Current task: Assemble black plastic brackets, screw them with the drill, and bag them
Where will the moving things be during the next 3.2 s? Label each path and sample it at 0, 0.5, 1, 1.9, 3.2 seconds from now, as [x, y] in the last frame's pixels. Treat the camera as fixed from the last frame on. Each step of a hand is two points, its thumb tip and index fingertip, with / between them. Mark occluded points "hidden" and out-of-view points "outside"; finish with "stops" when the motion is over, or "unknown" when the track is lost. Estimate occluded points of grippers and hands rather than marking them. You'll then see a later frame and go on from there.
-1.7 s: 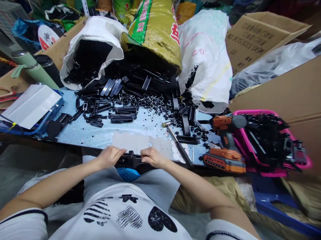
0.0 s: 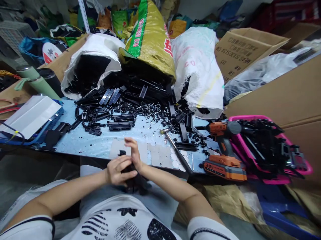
long black plastic channel piece: [143, 91] [142, 91] [140, 122] [141, 145] [143, 151]
left hand: [128, 180]/[130, 169] [120, 126]/[119, 120] unknown

